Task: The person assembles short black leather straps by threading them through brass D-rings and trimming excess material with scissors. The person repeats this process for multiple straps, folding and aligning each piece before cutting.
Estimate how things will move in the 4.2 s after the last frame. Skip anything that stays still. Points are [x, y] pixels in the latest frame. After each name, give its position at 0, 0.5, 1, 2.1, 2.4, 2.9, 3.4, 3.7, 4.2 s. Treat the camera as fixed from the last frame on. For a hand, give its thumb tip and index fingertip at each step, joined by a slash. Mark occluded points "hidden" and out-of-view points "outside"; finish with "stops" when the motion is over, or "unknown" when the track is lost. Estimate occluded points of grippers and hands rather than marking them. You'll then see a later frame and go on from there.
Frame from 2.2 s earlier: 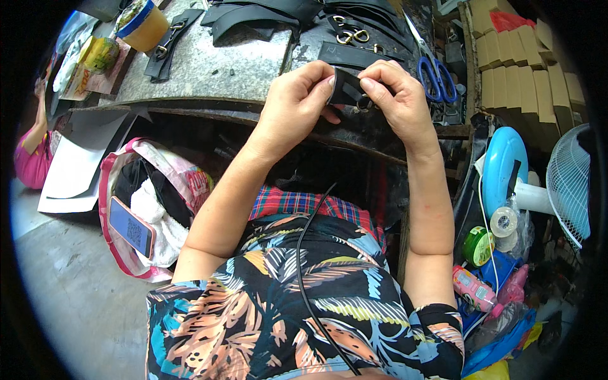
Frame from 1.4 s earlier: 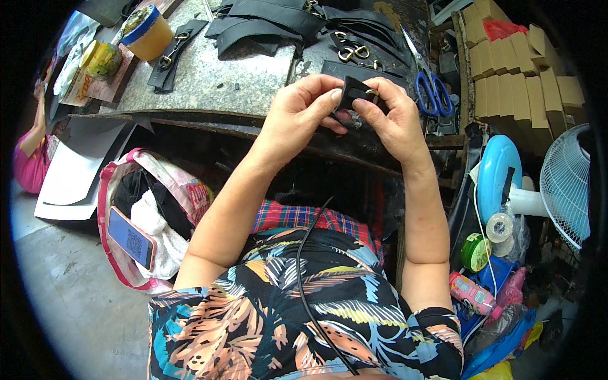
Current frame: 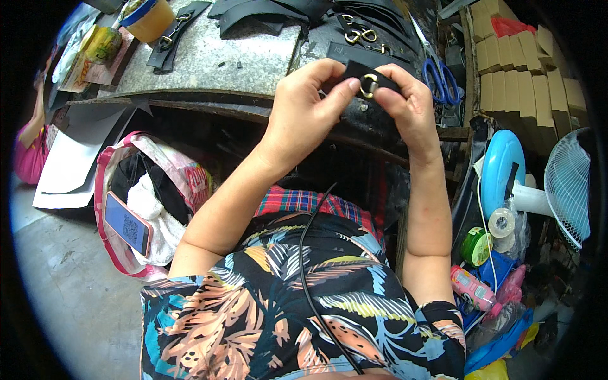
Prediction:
black leather strap with brass D-rings: [369, 82] [366, 87] [365, 93] [339, 108] [344, 107] [355, 108] stops
left hand: [352, 82]/[346, 79] [355, 83]/[352, 81] [337, 87]/[328, 80] [320, 114]/[317, 93] [319, 114]/[316, 95] [329, 111]/[337, 90] [328, 109]/[338, 92] [344, 108]/[351, 95] [342, 109]/[342, 98]
right hand: [371, 88]/[366, 83] [369, 90]/[361, 85] [354, 91]/[360, 78] [341, 110]/[341, 94] [342, 111]/[341, 91] [378, 135]/[396, 130] [393, 115]/[399, 108] stops

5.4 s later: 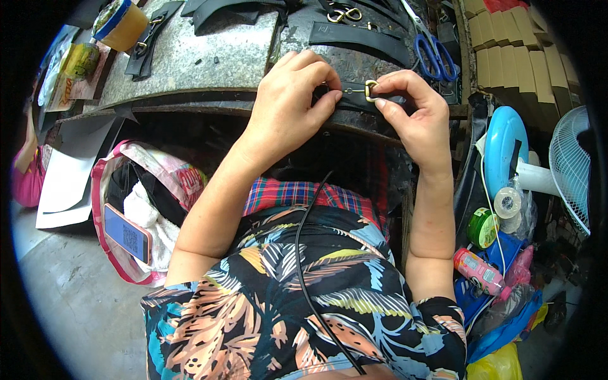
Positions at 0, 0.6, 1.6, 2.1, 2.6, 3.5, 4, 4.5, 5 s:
black leather strap with brass D-rings: [348, 96] [370, 89] [363, 100] [367, 98] [374, 95] [369, 102] [369, 101] [359, 94] [356, 95]
blue-handled scissors: [427, 39] [427, 39] [427, 39] [427, 39] [427, 39] [427, 39] [427, 39] [423, 34] [435, 110]
left hand: [332, 93]/[330, 83] [368, 93]/[375, 73] [358, 90]/[376, 83] [371, 101]/[382, 85] [384, 89]/[383, 75] [369, 94]/[363, 90] [368, 99]/[364, 95] [358, 74]/[360, 74] [357, 69]/[358, 74]
right hand: [374, 98]/[377, 88] [388, 97]/[388, 80] [403, 108]/[409, 109] [389, 114]/[398, 103] [398, 102]/[401, 97] [378, 97]/[377, 95] [380, 97]/[381, 92] [434, 52]/[443, 46] [430, 141]/[447, 119]

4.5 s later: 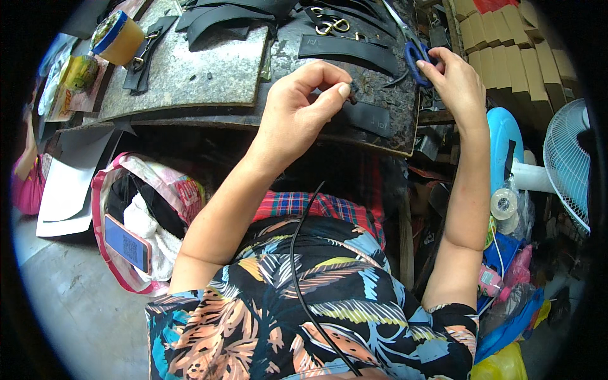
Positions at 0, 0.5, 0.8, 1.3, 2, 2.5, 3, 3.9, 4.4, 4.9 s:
black leather strap with brass D-rings: [348, 109] [345, 110] [352, 113] [352, 112] [349, 112] [347, 111] [368, 122] [366, 111] [381, 126] [368, 125]
blue-handled scissors: [412, 44] [424, 120] [413, 148] [426, 159] [406, 53] stops
left hand: [346, 89]/[348, 90] [345, 85]/[347, 89] [348, 88]/[348, 92] [350, 91]/[350, 93] [322, 89]/[338, 55] [329, 106]/[336, 88] [357, 115]/[363, 91] [352, 72]/[359, 77] [348, 79]/[349, 76] [349, 88]/[353, 80]
right hand: [423, 61]/[432, 54] [421, 151]/[437, 128] [408, 181]/[431, 157] [412, 160]/[427, 158] [385, 86]/[395, 81] [381, 99]/[388, 105] [379, 118]/[392, 124] [359, 81]/[365, 69] [387, 88]/[392, 80] [355, 92]/[357, 87]

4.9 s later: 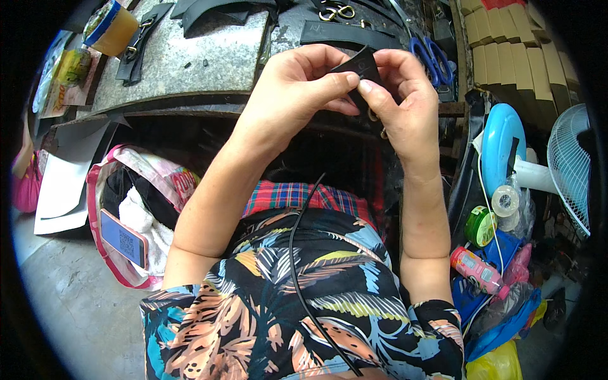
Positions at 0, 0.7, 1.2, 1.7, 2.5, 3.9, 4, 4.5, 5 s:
black leather strap with brass D-rings: [373, 116] [364, 114] [368, 115] [373, 105] [370, 106] [364, 110] [364, 110] [356, 110] [345, 124]
left hand: [355, 77]/[359, 68] [345, 82]/[350, 81] [349, 84]/[354, 79] [356, 88]/[354, 67] [352, 100]/[356, 90] [353, 83]/[354, 85] [354, 82]/[355, 84] [345, 89]/[348, 80] [346, 100]/[350, 90]
right hand: [360, 82]/[363, 76] [361, 92]/[371, 86] [357, 89]/[361, 86] [367, 74]/[366, 78] [365, 83]/[368, 82] [373, 109]/[368, 95] [374, 107]/[370, 93] [381, 85]/[381, 71] [372, 99]/[363, 97]

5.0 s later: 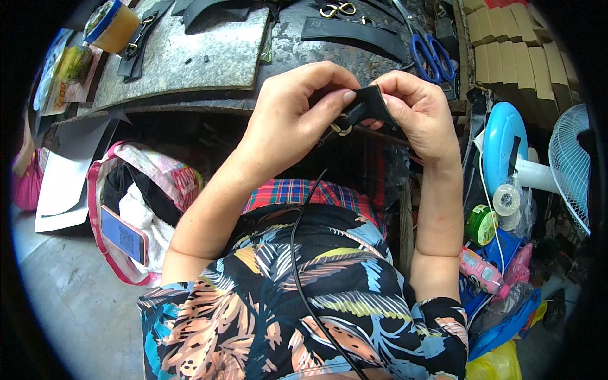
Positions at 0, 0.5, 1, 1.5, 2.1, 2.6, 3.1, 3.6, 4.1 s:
black leather strap with brass D-rings: [346, 120] [335, 123] [335, 111] [342, 109] [352, 91] [352, 91] [349, 93] [330, 95] [361, 95]
left hand: [347, 95]/[351, 86] [342, 95]/[356, 90] [340, 90]/[351, 83] [340, 94]/[349, 86] [344, 111]/[357, 97] [344, 112]/[356, 97] [335, 109]/[351, 89] [290, 100]/[301, 80] [353, 106]/[354, 90]
right hand: [373, 94]/[365, 93] [379, 85]/[366, 92] [386, 92]/[370, 89] [387, 100]/[385, 106] [378, 95]/[390, 101] [376, 92]/[384, 93] [379, 93]/[394, 92] [385, 106]/[384, 93] [372, 107]/[379, 95]

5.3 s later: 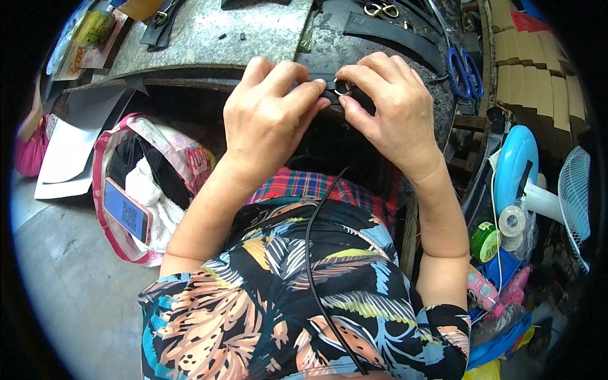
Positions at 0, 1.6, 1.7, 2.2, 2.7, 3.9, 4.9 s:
black leather strap with brass D-rings: [350, 92] [404, 73] [404, 71] [378, 91] [370, 91] stops
plain black leather strip: [393, 34] [393, 34] [393, 34] [393, 34] [393, 34] [392, 38] [380, 53]
left hand: [319, 102]/[319, 85] [369, 91]/[380, 79] [369, 90]/[380, 79] [326, 83]/[326, 55] [322, 93]/[323, 87] [344, 32]/[353, 7] [335, 56]/[351, 28]
right hand: [349, 98]/[348, 78] [395, 110]/[403, 88] [394, 109]/[402, 86] [426, 96]/[425, 75] [414, 110]/[412, 101] [437, 61]/[442, 44] [416, 85]/[417, 69]

